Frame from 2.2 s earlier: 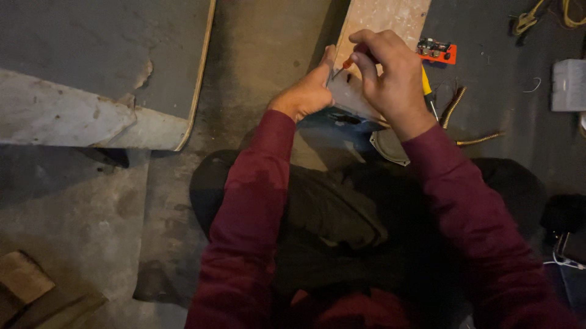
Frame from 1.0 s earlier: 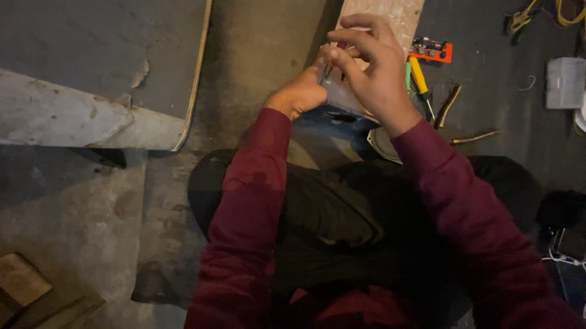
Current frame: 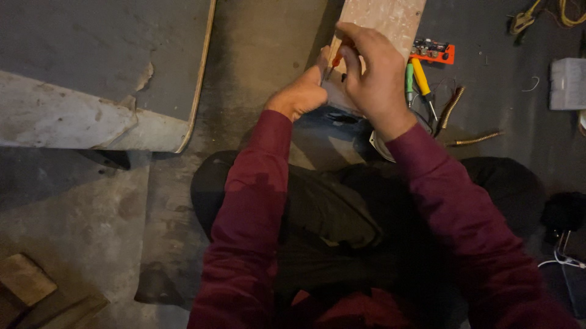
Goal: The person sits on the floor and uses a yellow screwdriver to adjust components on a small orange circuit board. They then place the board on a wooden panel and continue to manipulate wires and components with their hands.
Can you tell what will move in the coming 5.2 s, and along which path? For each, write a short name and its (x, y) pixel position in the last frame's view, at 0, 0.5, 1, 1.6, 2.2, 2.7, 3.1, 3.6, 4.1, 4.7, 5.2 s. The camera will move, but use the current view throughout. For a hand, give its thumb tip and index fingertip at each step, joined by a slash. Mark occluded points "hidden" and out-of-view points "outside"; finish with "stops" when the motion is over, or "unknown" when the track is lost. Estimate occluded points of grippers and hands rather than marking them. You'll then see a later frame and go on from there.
small red-handled screwdriver: (336, 61) (333, 61) (334, 63) (319, 71) (320, 72) (335, 66) (344, 65) (338, 61) (343, 59) (341, 58) (341, 64)
left hand: (321, 98)/(325, 48) (325, 90)/(327, 45) (319, 99)/(327, 47) (327, 95)/(333, 64) (334, 92)/(333, 64) (322, 100)/(326, 47) stops
right hand: (341, 46)/(337, 21) (341, 52)/(335, 33) (335, 48)/(333, 32) (336, 70)/(324, 56) (343, 91)/(324, 50) (345, 56)/(340, 38) (352, 57)/(365, 17) (346, 54)/(349, 42) (352, 50)/(350, 22) (337, 52)/(337, 23) (350, 40)/(345, 9)

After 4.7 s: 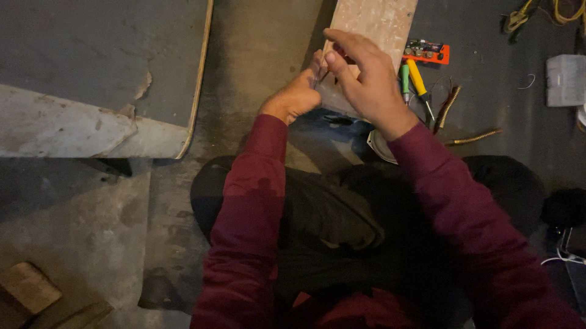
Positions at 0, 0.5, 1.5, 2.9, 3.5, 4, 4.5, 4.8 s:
long wooden speaker box: (374, 23) (376, 22) (373, 21) (361, 28) (360, 26) (357, 30) (359, 30) (345, 33)
left hand: (318, 102)/(319, 51) (319, 101)/(317, 54) (316, 105)/(318, 56) (341, 83)/(335, 51) (322, 66)/(309, 52) (327, 70)/(311, 50) (329, 72)/(314, 53) (312, 61)/(297, 44)
right hand: (330, 56)/(329, 29) (342, 45)/(335, 15) (324, 83)/(322, 77) (397, 81)/(398, 75) (357, 124)/(370, 81) (362, 112)/(372, 85) (367, 97)/(368, 99) (336, 118)/(331, 117)

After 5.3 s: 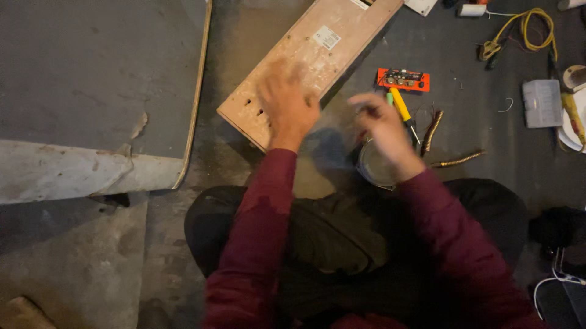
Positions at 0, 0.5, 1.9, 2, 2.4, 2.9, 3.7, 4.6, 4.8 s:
small red-handled screwdriver: hidden (372, 92) (366, 18) (373, 21) (404, 85) (369, 111) (359, 118) (353, 114) (351, 114)
long wooden speaker box: (313, 57) (310, 53) (314, 56) (317, 61) (326, 98) (330, 104) stops
left hand: (312, 94)/(298, 67) (354, 103)/(353, 100) (317, 55)/(284, 34) (318, 59)/(287, 34) (328, 89)/(314, 59) (332, 128)/(341, 103) (335, 133)/(341, 125) (341, 128)/(342, 118) (348, 127)/(345, 112)
right hand: (360, 122)/(353, 106) (371, 93)/(383, 70) (361, 22)/(367, 0) (366, 30)/(374, 10) (394, 86)/(406, 72) (384, 103)/(377, 102) (366, 112)/(366, 109) (350, 113)/(359, 103) (353, 111)/(367, 90)

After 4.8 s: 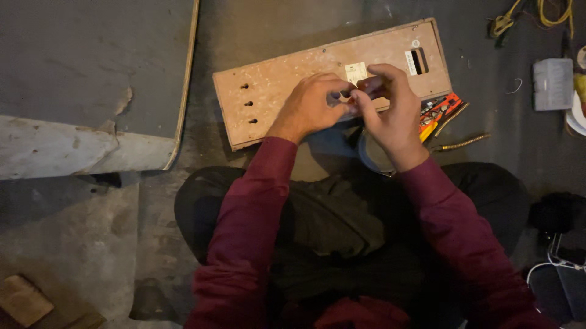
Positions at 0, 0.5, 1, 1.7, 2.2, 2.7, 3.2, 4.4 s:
left hand: (352, 109)/(349, 93) (336, 106)/(343, 89) (327, 85)/(321, 59) (320, 85)/(308, 52) (321, 85)/(309, 54) stops
right hand: (357, 91)/(373, 69) (356, 92)/(363, 82) (353, 94)/(366, 86) (357, 97)/(361, 80) (360, 96)/(357, 79) (355, 98)/(357, 82) (355, 103)/(362, 87) (366, 91)/(365, 70)

